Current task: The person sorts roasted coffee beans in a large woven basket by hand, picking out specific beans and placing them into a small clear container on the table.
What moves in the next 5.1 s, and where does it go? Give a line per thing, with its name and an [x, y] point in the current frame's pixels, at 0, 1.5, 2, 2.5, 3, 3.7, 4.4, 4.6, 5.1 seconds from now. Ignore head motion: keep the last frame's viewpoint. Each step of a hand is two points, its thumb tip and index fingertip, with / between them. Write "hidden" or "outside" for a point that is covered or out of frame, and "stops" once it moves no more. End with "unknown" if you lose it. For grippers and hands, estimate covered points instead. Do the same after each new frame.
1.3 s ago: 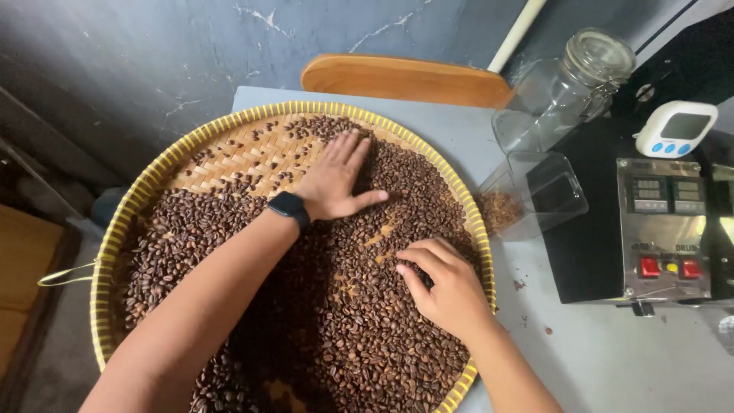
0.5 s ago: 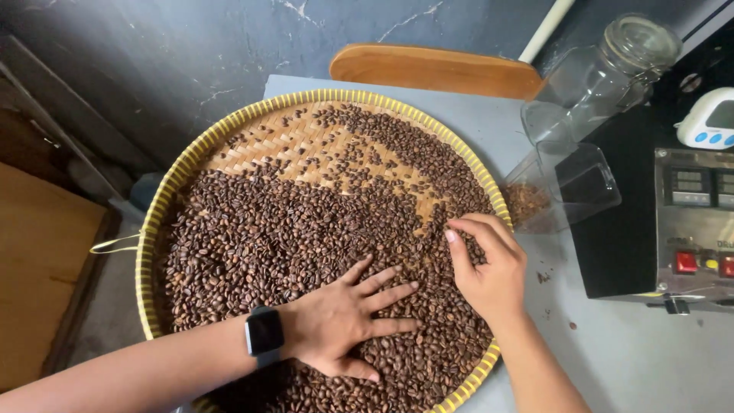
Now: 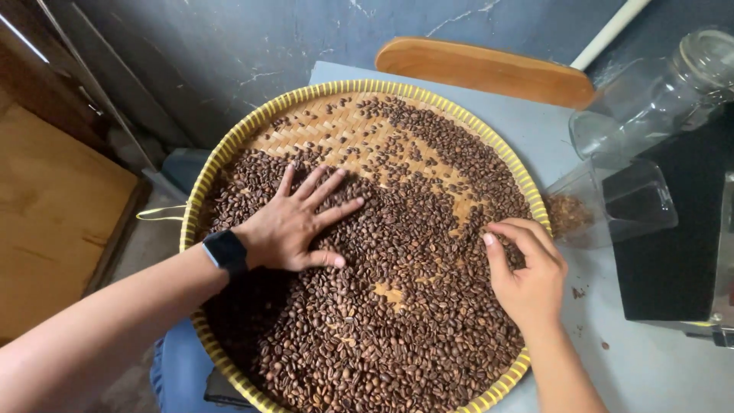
pile of roasted coffee beans: [367, 262] [366, 249] [361, 252] [357, 252] [350, 253] stops
left hand: [349, 269]/[362, 202] [407, 246]/[409, 239] [412, 235]/[410, 229] [390, 199]/[383, 193] [380, 190]/[379, 192] [405, 229]/[409, 234] [362, 207]/[365, 210] [366, 210]/[365, 215] [372, 213]/[369, 209]
right hand: [488, 235]/[489, 228] [445, 260]/[442, 253] [445, 252]/[439, 244] [440, 252]/[438, 248] [655, 172]/[658, 174] [407, 234]/[402, 228] [644, 202]/[645, 193] [605, 199]/[586, 188] [396, 260]/[392, 253]

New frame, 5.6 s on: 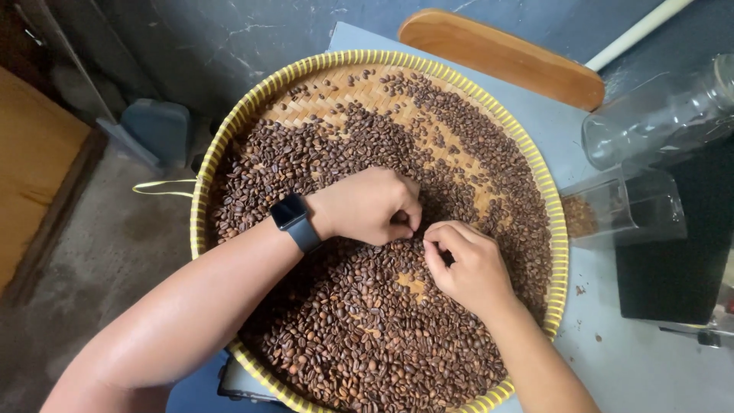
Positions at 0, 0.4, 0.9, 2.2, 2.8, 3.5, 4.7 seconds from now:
pile of roasted coffee beans: [381, 245] [381, 245] [381, 245] [397, 234] [395, 237] [386, 232] [392, 232]
left hand: [412, 236]/[412, 233] [410, 238]/[408, 235] [450, 225]/[443, 224] [436, 254]/[441, 241] [418, 209]/[424, 157] [412, 200]/[388, 142] [457, 310]/[453, 225]
right hand: [428, 241]/[423, 244] [434, 236]/[428, 236] [451, 234]/[452, 228] [667, 210]/[671, 208] [589, 207]/[589, 202] [517, 278]/[502, 270] [509, 258]/[501, 252]

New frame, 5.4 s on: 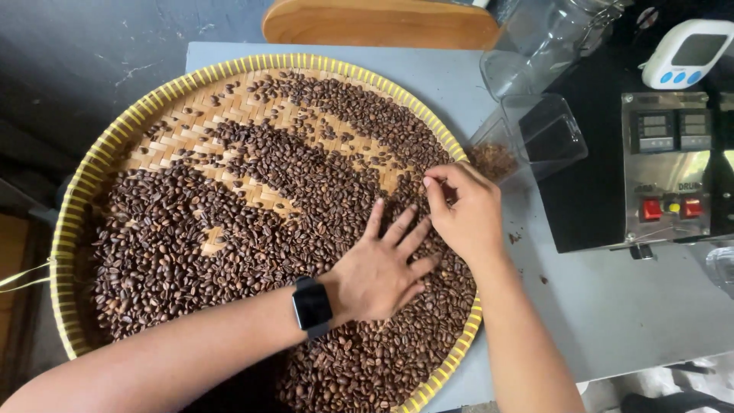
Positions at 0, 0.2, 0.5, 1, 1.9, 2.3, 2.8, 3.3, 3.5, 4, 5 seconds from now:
pile of roasted coffee beans: [287, 250] [288, 252] [287, 252] [294, 259] [284, 252] [274, 253] [269, 264] stops
left hand: [423, 288]/[436, 257] [408, 248]/[411, 220] [367, 198]/[359, 181] [329, 204]/[326, 194] [319, 217]/[324, 210] [279, 194]/[313, 162] [293, 200]/[306, 186] [295, 205]/[301, 193] [291, 200]/[298, 187] [291, 199]/[297, 185] [287, 199]/[292, 183]
right hand: [426, 179]/[425, 175] [426, 182]/[422, 181] [419, 187]/[415, 187] [410, 200]/[405, 199] [408, 199]/[403, 197] [407, 201]/[400, 199] [407, 202]/[400, 199] [395, 211]/[388, 200] [394, 213]/[386, 201] [398, 216]/[395, 210] [408, 207]/[407, 204]

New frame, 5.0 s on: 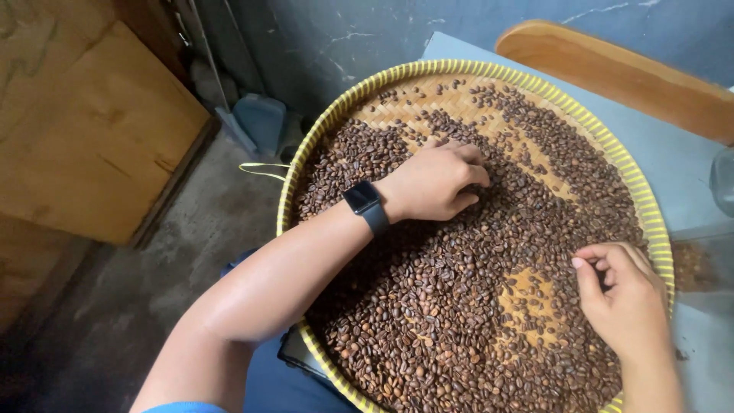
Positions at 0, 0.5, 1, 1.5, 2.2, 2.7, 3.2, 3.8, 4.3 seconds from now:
single coffee bean: [575, 256] [575, 256] [591, 253] outside hidden hidden hidden hidden hidden
left hand: [475, 201]/[485, 188] [464, 187]/[479, 184] [472, 185]/[489, 181] [473, 190]/[487, 183] [471, 196]/[481, 185] [468, 193]/[477, 183] stops
right hand: [582, 263]/[580, 259] [583, 264]/[582, 259] [600, 258]/[598, 256] outside [620, 277]/[617, 261] [586, 256]/[584, 245] [596, 253]/[599, 245] [654, 251]/[655, 241] outside

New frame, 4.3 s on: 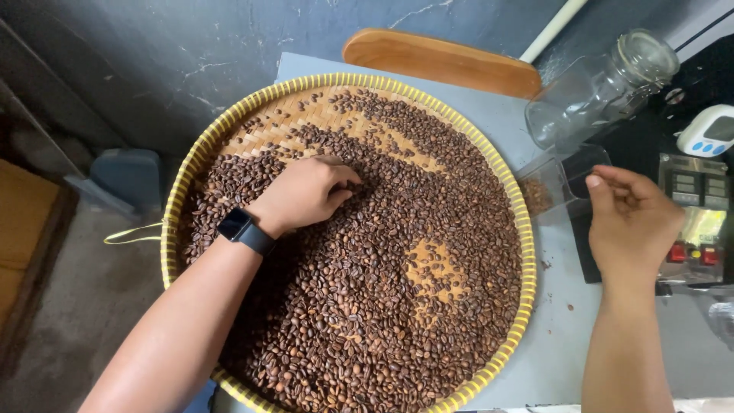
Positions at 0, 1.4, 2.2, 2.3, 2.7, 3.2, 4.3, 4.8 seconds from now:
right hand: [593, 178]/[596, 170] [481, 207]/[472, 198] [600, 171]/[604, 166] [603, 177]/[605, 175] [508, 212]/[502, 200] [455, 282]/[458, 254] [413, 286]/[394, 268] [417, 263]/[402, 259]

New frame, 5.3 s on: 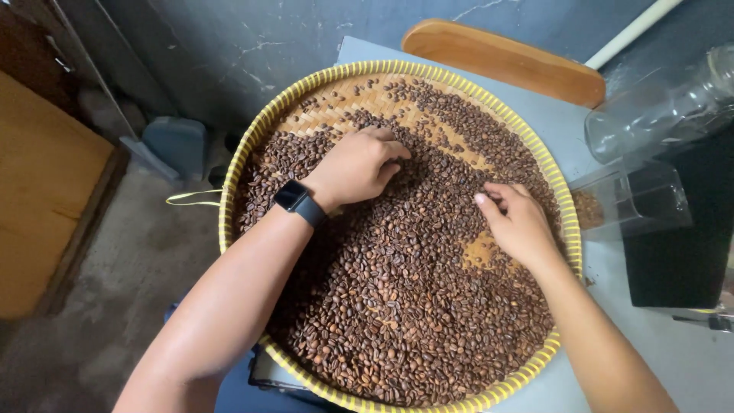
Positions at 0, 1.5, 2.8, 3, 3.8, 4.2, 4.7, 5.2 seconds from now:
left hand: [398, 169]/[403, 159] [394, 171]/[398, 161] [429, 215]/[435, 204] [424, 219]/[426, 211] [438, 216]/[429, 214] [438, 223]/[437, 219] [434, 230]/[439, 221] [433, 227]/[439, 213]
right hand: [478, 199]/[483, 189] [457, 205]/[440, 194] [472, 234]/[461, 221] [466, 235]/[460, 226] [469, 224]/[455, 222] [469, 220]/[458, 219] [467, 224]/[459, 221] [498, 209]/[490, 196]

